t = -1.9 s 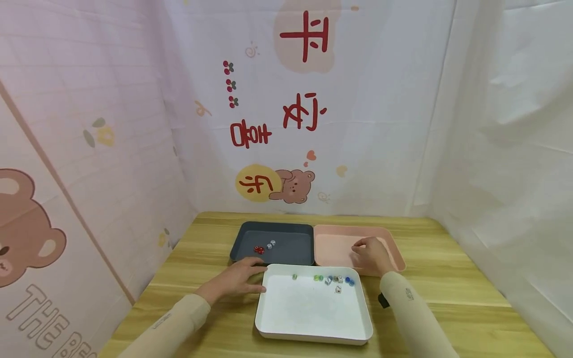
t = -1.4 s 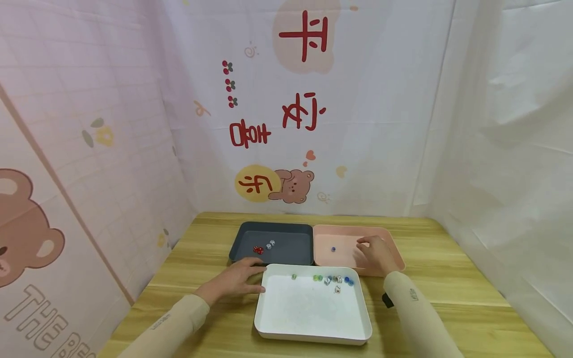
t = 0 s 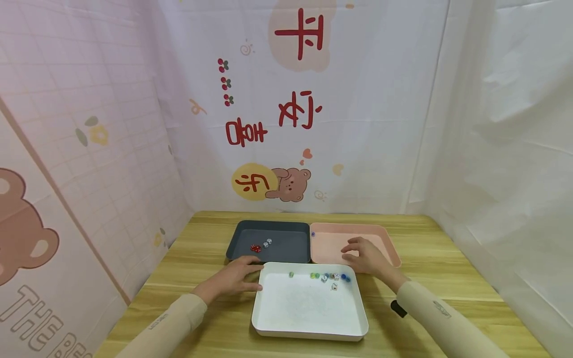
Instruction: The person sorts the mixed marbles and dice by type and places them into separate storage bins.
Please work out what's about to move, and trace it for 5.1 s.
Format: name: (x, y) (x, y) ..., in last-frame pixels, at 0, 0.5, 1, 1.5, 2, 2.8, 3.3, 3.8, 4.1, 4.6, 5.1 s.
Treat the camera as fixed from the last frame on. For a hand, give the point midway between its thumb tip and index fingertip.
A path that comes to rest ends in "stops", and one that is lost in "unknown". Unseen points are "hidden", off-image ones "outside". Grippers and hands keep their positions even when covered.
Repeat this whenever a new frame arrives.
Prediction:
blue glass marble: (347, 279) (347, 279) (347, 279) (347, 278) (340, 273) hidden hidden hidden hidden (346, 241) (346, 241)
right hand: (345, 256) (345, 274) (348, 283) (350, 284) (341, 275) (347, 253) (355, 245) (358, 247) (356, 249) (357, 247) (360, 243)

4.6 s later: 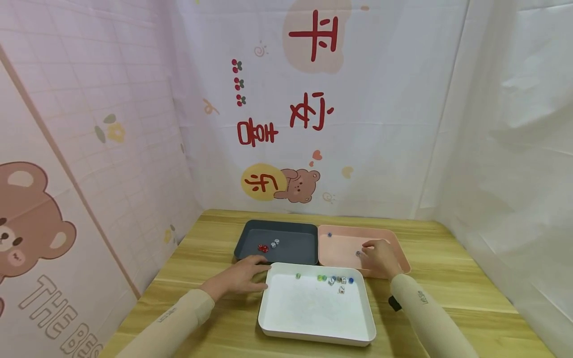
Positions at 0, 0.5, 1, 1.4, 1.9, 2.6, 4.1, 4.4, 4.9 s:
right hand: (365, 250) (369, 247) (364, 243) (354, 237) (321, 245) (301, 278) (301, 263) (311, 249) (332, 240)

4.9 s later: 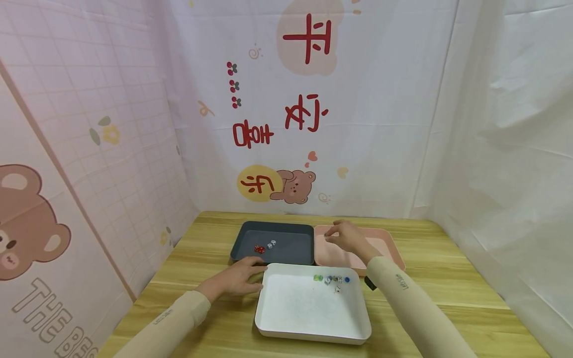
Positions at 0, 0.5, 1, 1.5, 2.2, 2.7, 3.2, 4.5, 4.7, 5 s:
right hand: (327, 240) (344, 237) (353, 239) (356, 243) (357, 243) (355, 242) (346, 242) (314, 280) stops

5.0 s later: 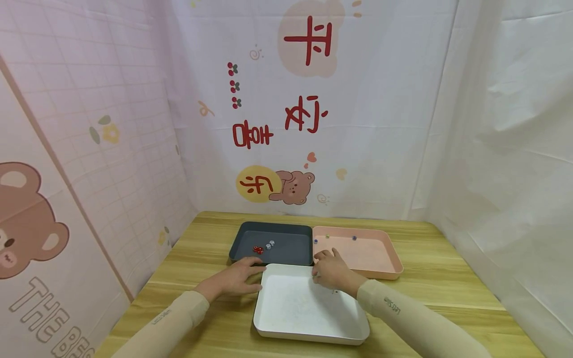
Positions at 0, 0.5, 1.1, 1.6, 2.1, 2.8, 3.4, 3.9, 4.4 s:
right hand: (314, 282) (318, 284) (317, 274) (326, 258) (350, 245) (362, 252) (363, 251) (361, 251) (356, 252)

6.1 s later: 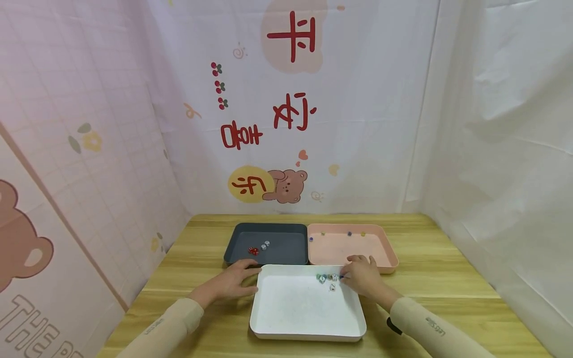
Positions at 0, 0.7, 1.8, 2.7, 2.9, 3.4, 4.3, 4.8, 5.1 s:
dark blue glass marble: (341, 277) (340, 277) hidden hidden hidden (311, 259) stops
right hand: (342, 282) (342, 283) (342, 260) (348, 248) (349, 248) (352, 246) (351, 253) (352, 263) (350, 273)

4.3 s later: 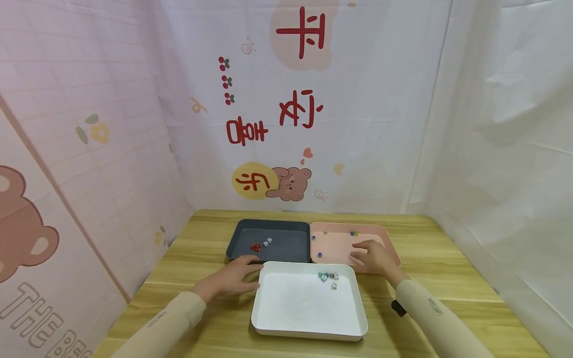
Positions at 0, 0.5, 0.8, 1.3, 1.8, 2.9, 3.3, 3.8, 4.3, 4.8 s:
small white die: (323, 277) (323, 277) (323, 277) (323, 277) (323, 277) (323, 277) (324, 277) (323, 278) (324, 277) (304, 258)
left hand: (261, 278) (261, 278) (264, 274) (281, 271) (304, 271) (321, 278) (327, 281) (324, 283) (324, 284) (304, 262)
right hand: (354, 252) (354, 263) (353, 273) (354, 276) stops

